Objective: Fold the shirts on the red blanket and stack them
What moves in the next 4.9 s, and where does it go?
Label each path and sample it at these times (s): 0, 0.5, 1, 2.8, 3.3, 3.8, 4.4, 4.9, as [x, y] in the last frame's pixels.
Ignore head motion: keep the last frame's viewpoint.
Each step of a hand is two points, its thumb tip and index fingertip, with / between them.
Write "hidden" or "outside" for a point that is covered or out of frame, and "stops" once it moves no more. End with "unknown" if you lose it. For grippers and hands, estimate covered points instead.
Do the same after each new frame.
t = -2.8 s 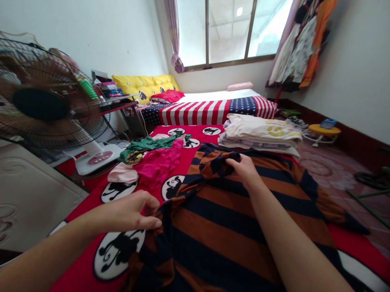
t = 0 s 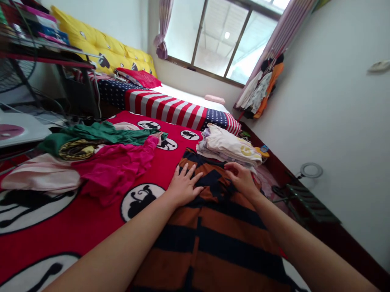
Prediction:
brown and navy striped shirt: [216, 231] [214, 232] [207, 241] [199, 232] [200, 228] [200, 230] stops
right hand: [227, 171]/[224, 166] [268, 201]/[268, 205] [247, 178]/[245, 169] [232, 171]/[229, 168] [237, 167]/[235, 170] unknown

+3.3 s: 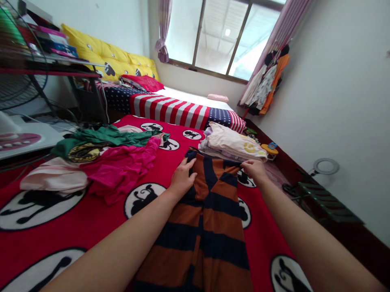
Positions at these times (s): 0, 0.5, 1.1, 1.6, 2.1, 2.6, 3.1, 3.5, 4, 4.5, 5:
brown and navy striped shirt: [204, 227] [203, 229] [202, 231] [204, 230] [205, 228] [204, 227] [202, 238] [200, 255] [201, 270] [210, 196] [218, 198]
left hand: [196, 173]/[197, 158] [195, 173]/[195, 159] [209, 187]/[209, 173] unknown

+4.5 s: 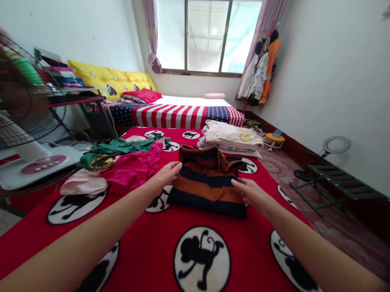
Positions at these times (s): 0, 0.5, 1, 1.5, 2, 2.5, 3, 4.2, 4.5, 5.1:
brown and navy striped shirt: [209, 182] [211, 179] [210, 210] [208, 209] [211, 207] [213, 207] [212, 206] [209, 199] stops
left hand: [188, 163]/[186, 164] [188, 185]/[191, 166] [173, 204]/[174, 196] [187, 177]/[185, 175] [189, 192]/[187, 168] [221, 183]/[225, 175] [230, 180]/[230, 166] [189, 173]/[184, 166] [192, 170]/[187, 169] [192, 164]/[196, 151]
right hand: [230, 178]/[227, 176] [243, 202]/[237, 187] [225, 190]/[221, 182] [193, 179]/[191, 160] [206, 158]/[207, 154] [252, 184]/[254, 183] [241, 176]/[239, 172] [234, 184]/[239, 170] [232, 189]/[228, 177] [236, 183]/[232, 172]

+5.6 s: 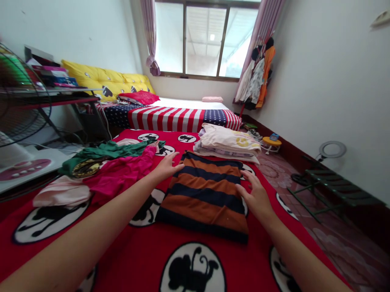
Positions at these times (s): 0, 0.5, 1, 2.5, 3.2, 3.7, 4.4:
brown and navy striped shirt: [207, 193] [208, 190] [207, 204] [203, 192] [204, 199] [209, 200] [208, 206]
left hand: [187, 164]/[180, 152] [171, 205]/[173, 194] [174, 204]/[174, 193] [199, 248]/[206, 207] [196, 246]/[197, 245] [211, 215]/[208, 219] [199, 176]/[197, 162]
right hand: [238, 182]/[240, 170] [243, 220]/[234, 221] [251, 212]/[246, 211] [217, 223]/[212, 194] [247, 252]/[244, 257] [245, 237]/[243, 239] [241, 185]/[244, 184]

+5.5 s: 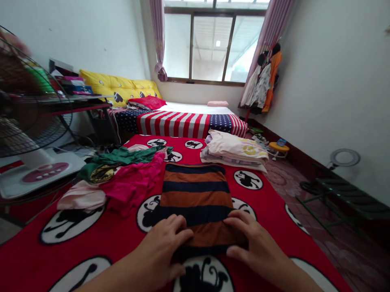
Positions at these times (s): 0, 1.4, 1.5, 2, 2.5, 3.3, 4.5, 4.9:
brown and navy striped shirt: [195, 203] [193, 210] [192, 210] [196, 209] [192, 211] [190, 222] [145, 212] [208, 200]
left hand: [186, 266]/[196, 239] [227, 175]/[220, 173] [226, 172]/[219, 168] [214, 172]/[222, 164] [220, 168]/[220, 165] [194, 187]/[197, 174] [108, 141]/[124, 141] [227, 158]/[231, 141]
right hand: [231, 242]/[225, 220] [201, 246]/[198, 221] [201, 245]/[199, 224] [223, 223]/[217, 205] [225, 219]/[220, 201] [210, 243]/[206, 214] [115, 216]/[116, 207] [241, 185]/[238, 181]

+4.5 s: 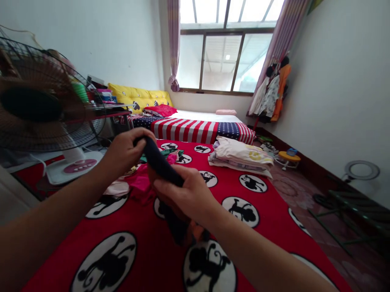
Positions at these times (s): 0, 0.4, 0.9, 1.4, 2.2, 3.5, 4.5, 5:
brown and navy striped shirt: [171, 191] [216, 194] [215, 203] [216, 200] [219, 203] [216, 207] [212, 191] [220, 124]
left hand: [147, 140]/[156, 140] [233, 159]/[236, 145] [189, 226]/[194, 217] [208, 239]/[216, 219] [215, 211]/[219, 204] [202, 188]/[202, 176] [183, 175]/[184, 170] [180, 177]/[180, 170]
right hand: [158, 185]/[155, 182] [244, 182]/[242, 180] [257, 231]/[250, 224] [237, 227]/[234, 217] [233, 216]/[229, 211] [238, 186]/[246, 181] [223, 158]/[225, 148] [231, 93]/[230, 96]

